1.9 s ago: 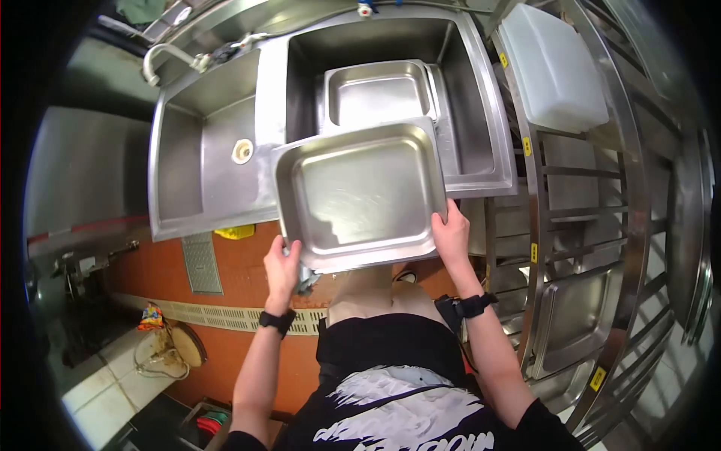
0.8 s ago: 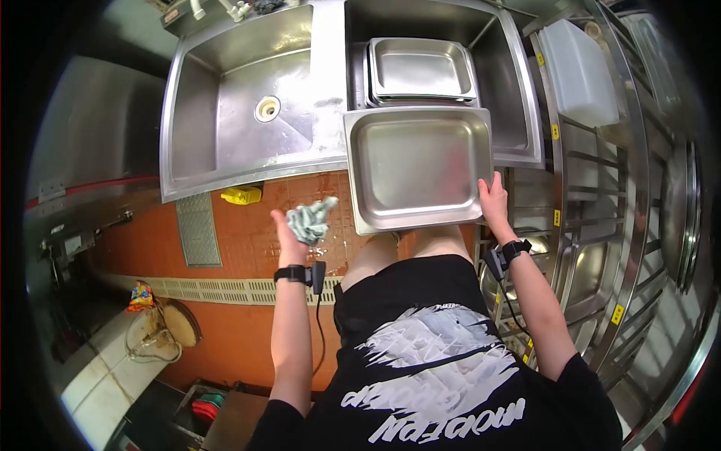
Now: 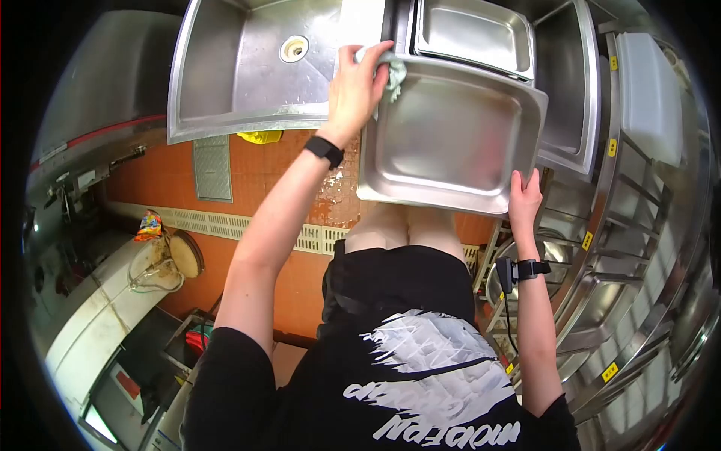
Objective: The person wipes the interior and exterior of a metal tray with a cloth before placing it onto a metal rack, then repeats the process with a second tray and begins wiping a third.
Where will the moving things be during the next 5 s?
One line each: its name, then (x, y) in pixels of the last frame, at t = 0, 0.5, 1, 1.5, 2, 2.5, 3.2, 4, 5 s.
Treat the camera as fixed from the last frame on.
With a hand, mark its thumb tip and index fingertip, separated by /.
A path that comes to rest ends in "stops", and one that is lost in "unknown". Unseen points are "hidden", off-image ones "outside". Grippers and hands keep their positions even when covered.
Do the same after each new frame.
large stainless steel tray: (451, 135) (443, 123) (436, 114) (433, 113) (430, 112) (426, 116) (428, 116) (431, 136) (432, 139)
light blue-green cloth: (389, 73) (366, 158) (417, 166) (341, 152) (494, 189) (367, 172) (372, 173) (347, 60) (335, 89)
left hand: (383, 68)/(385, 45) (357, 153)/(366, 136) (417, 180)/(432, 165) (337, 160)/(344, 145) (493, 212)/(504, 190) (367, 186)/(375, 170) (370, 194)/(381, 176) (347, 52)/(334, 43) (332, 75)/(321, 66)
right hand: (517, 172)/(524, 169) (513, 164)/(518, 165) (508, 154)/(513, 154) (502, 152)/(509, 152) (494, 154)/(488, 162) (492, 159)/(490, 172) (495, 158)/(493, 168) (501, 163)/(500, 165) (494, 167)/(493, 172)

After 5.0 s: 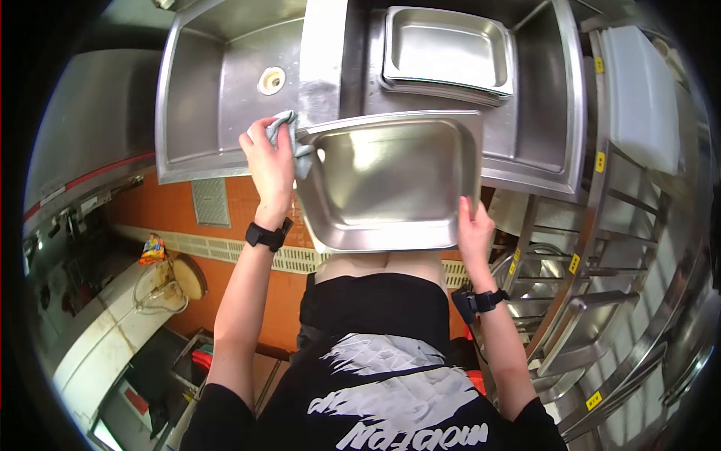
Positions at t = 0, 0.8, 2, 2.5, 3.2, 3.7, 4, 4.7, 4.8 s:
large stainless steel tray: (392, 180) (383, 183) (402, 173) (408, 171) (404, 172) (410, 170) (406, 171) (401, 164) (401, 156)
light blue-green cloth: (292, 140) (412, 106) (312, 185) (329, 126) (360, 136) (337, 129) (340, 173) (428, 213) (451, 206)
left hand: (287, 126)/(276, 119) (428, 105)/(432, 82) (325, 193)/(308, 175) (329, 149)/(343, 126) (372, 175)/(393, 159) (336, 163)/(357, 148) (338, 210)/(353, 202) (425, 236)/(438, 213) (450, 234)/(465, 213)
right hand: (464, 199)/(465, 204) (474, 172)/(484, 182) (477, 204)/(489, 192) (483, 203)/(494, 196) (480, 202)/(489, 194) (485, 203)/(493, 196) (481, 204)/(490, 197) (475, 198)/(486, 189) (474, 192)/(486, 187)

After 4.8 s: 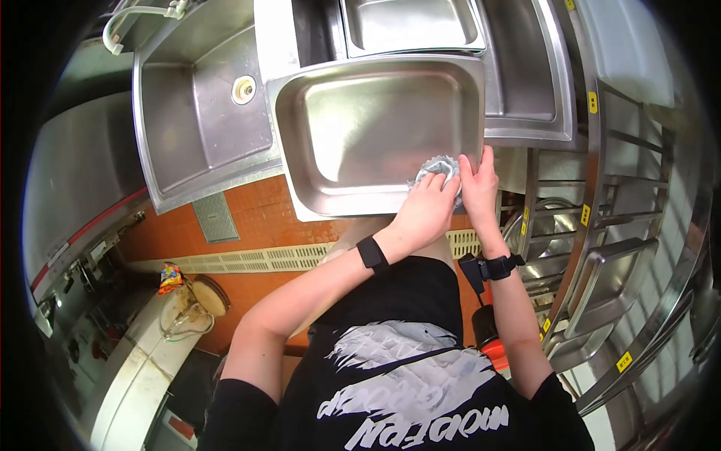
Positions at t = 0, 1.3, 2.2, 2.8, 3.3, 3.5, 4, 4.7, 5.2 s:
large stainless steel tray: (379, 134) (365, 138) (363, 140) (356, 135) stops
light blue-green cloth: (439, 175) (449, 142) (381, 163) (422, 144) (412, 172) (418, 118) (306, 146) (363, 106) (318, 118)
left hand: (445, 204)/(456, 179) (451, 153)/(441, 138) (369, 193)/(401, 170) (415, 149)/(429, 136) (398, 179)/(419, 166) (413, 139)/(430, 125) (296, 161)/(306, 144) (346, 116)/(365, 99) (310, 129)/(306, 105)
right hand: (462, 156)/(474, 148) (464, 149)/(460, 157) (462, 149)/(459, 161) (461, 138)/(454, 147) (458, 135)/(452, 143) (458, 133)/(452, 143) (456, 134)/(452, 149) stops

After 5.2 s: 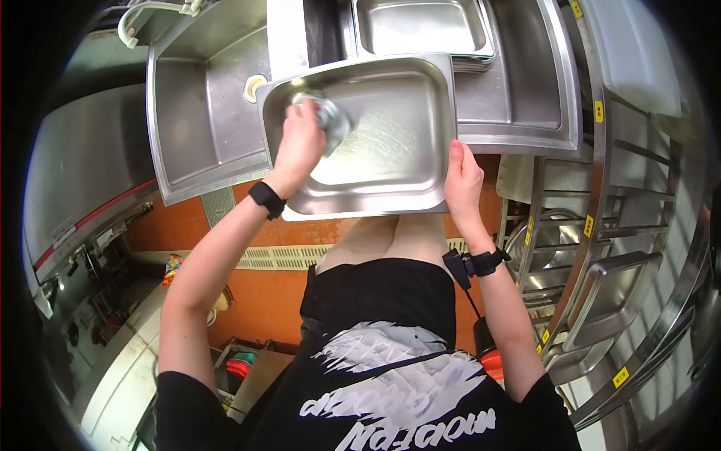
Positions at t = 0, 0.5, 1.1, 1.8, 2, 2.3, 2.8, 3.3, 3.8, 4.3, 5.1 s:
large stainless steel tray: (360, 135) (360, 136) (362, 136) (360, 139) (363, 137) (361, 136) (363, 135) (396, 144) (521, 237) (558, 309) (525, 400)
light blue-green cloth: (324, 120) (341, 89) (339, 103) (406, 96) (337, 141) (404, 175) (335, 181) (346, 222) (344, 302) (372, 405) (352, 398)
left hand: (316, 129)/(313, 106) (328, 82)/(311, 87) (328, 108)/(334, 93) (405, 113)/(416, 100) (325, 140)/(334, 114) (393, 186)/(407, 168) (325, 186)/(333, 167) (338, 250)/(360, 226) (404, 332)/(411, 262) (412, 427)/(421, 365) (349, 421)/(332, 389)
right hand: (455, 144)/(452, 150) (441, 157)/(454, 138) (446, 158)/(457, 142) (444, 158)/(456, 139) (444, 157)/(455, 137) (443, 159)/(457, 140) (443, 159)/(453, 141) (512, 179)/(510, 154) (589, 215)/(576, 200) (575, 301)/(569, 277) (569, 392)/(550, 385)

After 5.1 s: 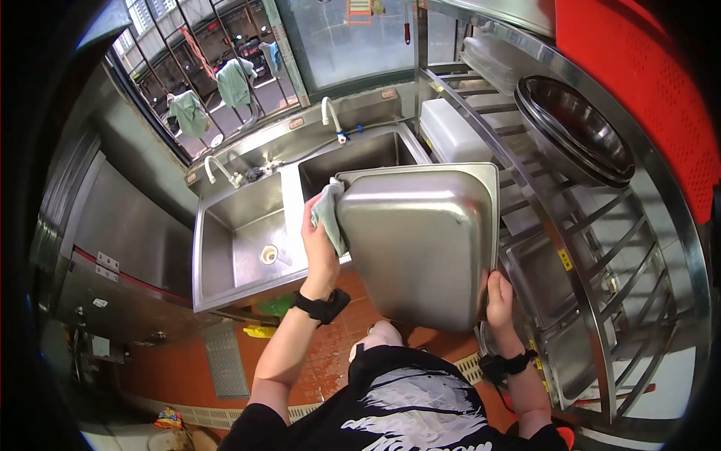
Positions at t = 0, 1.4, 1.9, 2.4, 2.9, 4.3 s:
large stainless steel tray: (417, 242) (429, 247) (410, 188) (408, 158) (435, 161) (387, 262)
light blue-green cloth: (329, 214) (410, 216) (418, 273) (306, 227) (328, 210) (325, 329)
left hand: (328, 210)/(325, 197) (415, 223)/(408, 207) (422, 294)/(429, 290) (296, 220)/(306, 203) (326, 209)/(321, 191) (318, 232)/(349, 231)
right hand: (494, 270)/(487, 288) (462, 255)/(462, 269) (477, 194)/(447, 194) (474, 218)/(444, 196) (493, 230)/(465, 205) (449, 306)/(465, 290)

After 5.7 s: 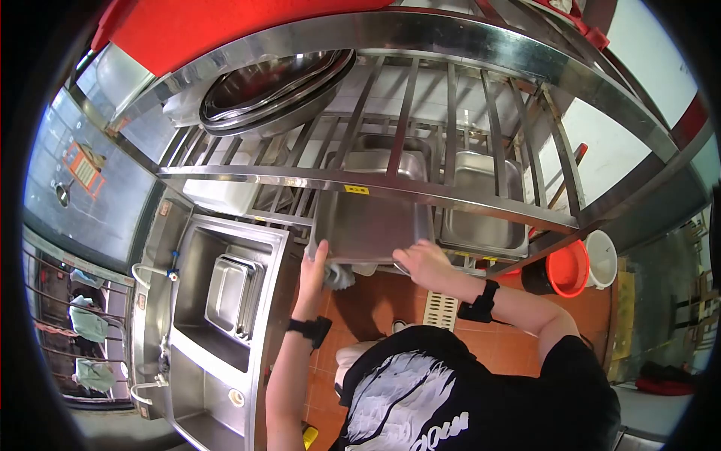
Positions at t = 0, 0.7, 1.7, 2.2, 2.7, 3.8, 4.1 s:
large stainless steel tray: (372, 211) (382, 183) (193, 296) hidden hidden hidden hidden
light blue-green cloth: (337, 275) (297, 370) outside (300, 440) outside (277, 427) (271, 422)
left hand: (323, 242)/(325, 240) (287, 355)/(291, 358) outside (285, 433)/(292, 437) outside (269, 419)/(274, 423) (262, 412)/(269, 418)
right hand: (411, 269)/(402, 260) (405, 238)/(404, 224) (224, 388)/(222, 380) (215, 290)/(211, 292) (240, 267)/(244, 263) stops

